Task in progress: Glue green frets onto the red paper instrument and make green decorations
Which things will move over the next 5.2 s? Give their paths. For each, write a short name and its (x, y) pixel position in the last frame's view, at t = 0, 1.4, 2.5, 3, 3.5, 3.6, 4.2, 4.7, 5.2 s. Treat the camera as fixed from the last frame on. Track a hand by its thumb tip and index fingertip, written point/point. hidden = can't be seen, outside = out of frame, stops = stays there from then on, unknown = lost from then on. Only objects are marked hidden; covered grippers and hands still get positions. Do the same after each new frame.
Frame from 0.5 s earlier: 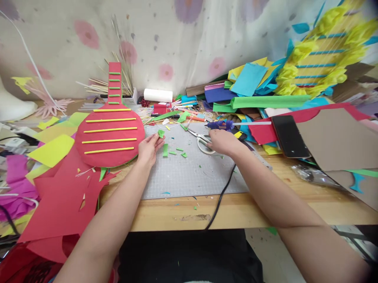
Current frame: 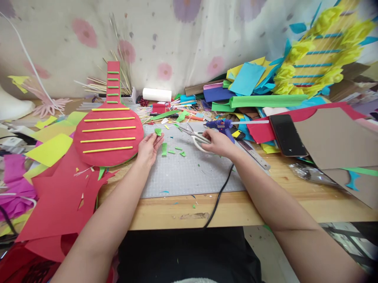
white-handled scissors: (196, 138) (183, 147) (185, 144) (197, 142) stops
blue hot glue gun: (221, 126) (221, 126) (221, 126) (221, 126) (222, 127) (223, 126) (197, 133) (193, 134) (192, 134)
small green paper fret piece: (158, 131) (166, 133) (165, 134) (163, 134) (164, 136) (166, 137) (170, 142) stops
left hand: (156, 134)/(156, 134) (162, 135)/(162, 135) (165, 134)/(163, 135) (163, 133)/(161, 133) (166, 133)/(163, 134) (168, 134)/(164, 135) (170, 140)/(168, 139) stops
right hand: (200, 145)/(202, 139) (180, 156)/(187, 149) (184, 149)/(191, 148) (200, 140)/(202, 137) (221, 136)/(227, 134) (218, 132)/(222, 132) (192, 139)/(199, 146) (189, 140)/(194, 145) (189, 140)/(192, 142)

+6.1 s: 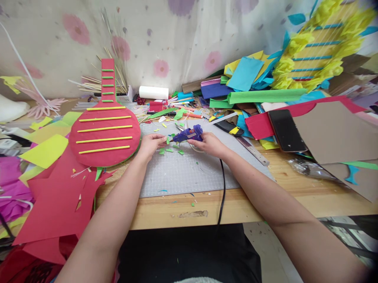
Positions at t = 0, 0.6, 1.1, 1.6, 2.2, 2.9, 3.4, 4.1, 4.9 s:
blue hot glue gun: (190, 134) (213, 119) (214, 122) stops
small green paper fret piece: (168, 140) (167, 139) (162, 133) (166, 132) (167, 132) (165, 133) (163, 133) (166, 132) (168, 134)
left hand: (170, 138)/(165, 138) (168, 136)/(165, 136) (162, 130)/(159, 131) (167, 130)/(163, 131) (167, 131)/(165, 132) (165, 129)/(165, 131) (163, 129)/(161, 131) (161, 129)/(157, 127) (159, 131)/(154, 125)
right hand: (187, 141)/(191, 144) (207, 124)/(207, 132) (209, 131)/(219, 126) (167, 138)/(172, 127) (167, 134)/(175, 126) (165, 134)/(171, 130) (163, 135)/(163, 136) (167, 131)/(167, 138) (169, 131)/(172, 138)

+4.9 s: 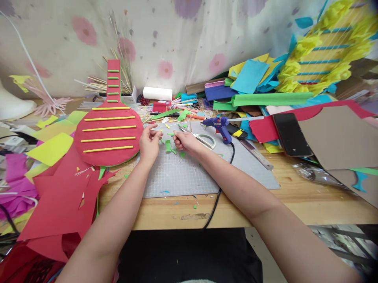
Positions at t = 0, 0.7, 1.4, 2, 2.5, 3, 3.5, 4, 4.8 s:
small green paper fret piece: (172, 135) (167, 137) (170, 137) (172, 137) (163, 135) (170, 138) (159, 133) (159, 132) (150, 131)
left hand: (163, 131)/(158, 125) (168, 134)/(163, 132) (169, 134)/(163, 132) (171, 135)/(165, 133) (161, 132)/(157, 131) (167, 135)/(164, 133) (161, 132)/(158, 135) (159, 131)/(155, 135) (152, 129)/(146, 131)
right hand: (173, 132)/(175, 140) (168, 136)/(176, 141) (176, 128)/(179, 133) (175, 131)/(175, 126) (184, 127)/(184, 122) (173, 138)/(174, 134) (186, 138)/(187, 137) (186, 132)/(186, 133) (166, 148)/(167, 147)

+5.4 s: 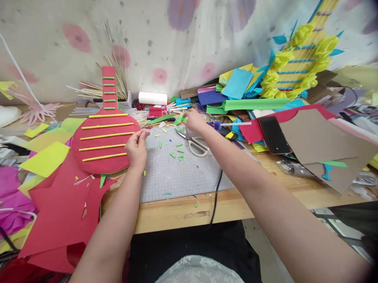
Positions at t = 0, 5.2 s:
red paper guitar: (106, 137) (152, 143)
left hand: (144, 133)/(145, 131) (129, 150)/(123, 159)
right hand: (188, 121)/(183, 118) (180, 144)/(177, 145)

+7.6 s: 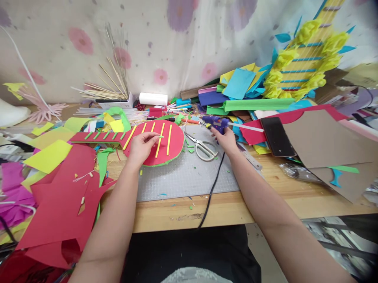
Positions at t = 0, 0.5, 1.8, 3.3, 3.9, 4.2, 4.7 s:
blue hot glue gun: (217, 123) (198, 137) (196, 138) (214, 128) stops
small green paper fret piece: (160, 137) (165, 141) (166, 142) (165, 140) (167, 134) (170, 136) (174, 140)
left hand: (160, 136)/(159, 136) (161, 136)/(161, 145) (162, 137)/(163, 147) (162, 135)/(161, 145) (166, 133)/(166, 125) (173, 138)/(176, 122) (160, 128)/(164, 118)
right hand: (210, 128)/(212, 129) (192, 141)/(195, 150) (189, 143)/(195, 152) (206, 132)/(207, 138) (219, 145)/(228, 137) (187, 141)/(188, 133) (175, 139)/(175, 132)

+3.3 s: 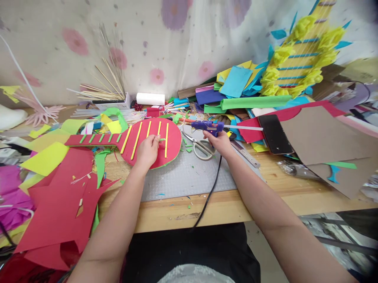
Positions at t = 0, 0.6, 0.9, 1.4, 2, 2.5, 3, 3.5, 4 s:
small green paper fret piece: (162, 140) (164, 134) (167, 136) (171, 140) (176, 145) (176, 149) stops
left hand: (158, 135)/(158, 145) (163, 133)/(163, 126) (170, 138)/(172, 122) (157, 129)/(161, 118) (117, 142)/(125, 125) (117, 139)/(126, 121) stops
right hand: (203, 131)/(205, 137) (216, 144)/(226, 135) (184, 140)/(184, 133) (172, 139)/(172, 132) (175, 147)/(176, 142) (177, 152)/(176, 150) stops

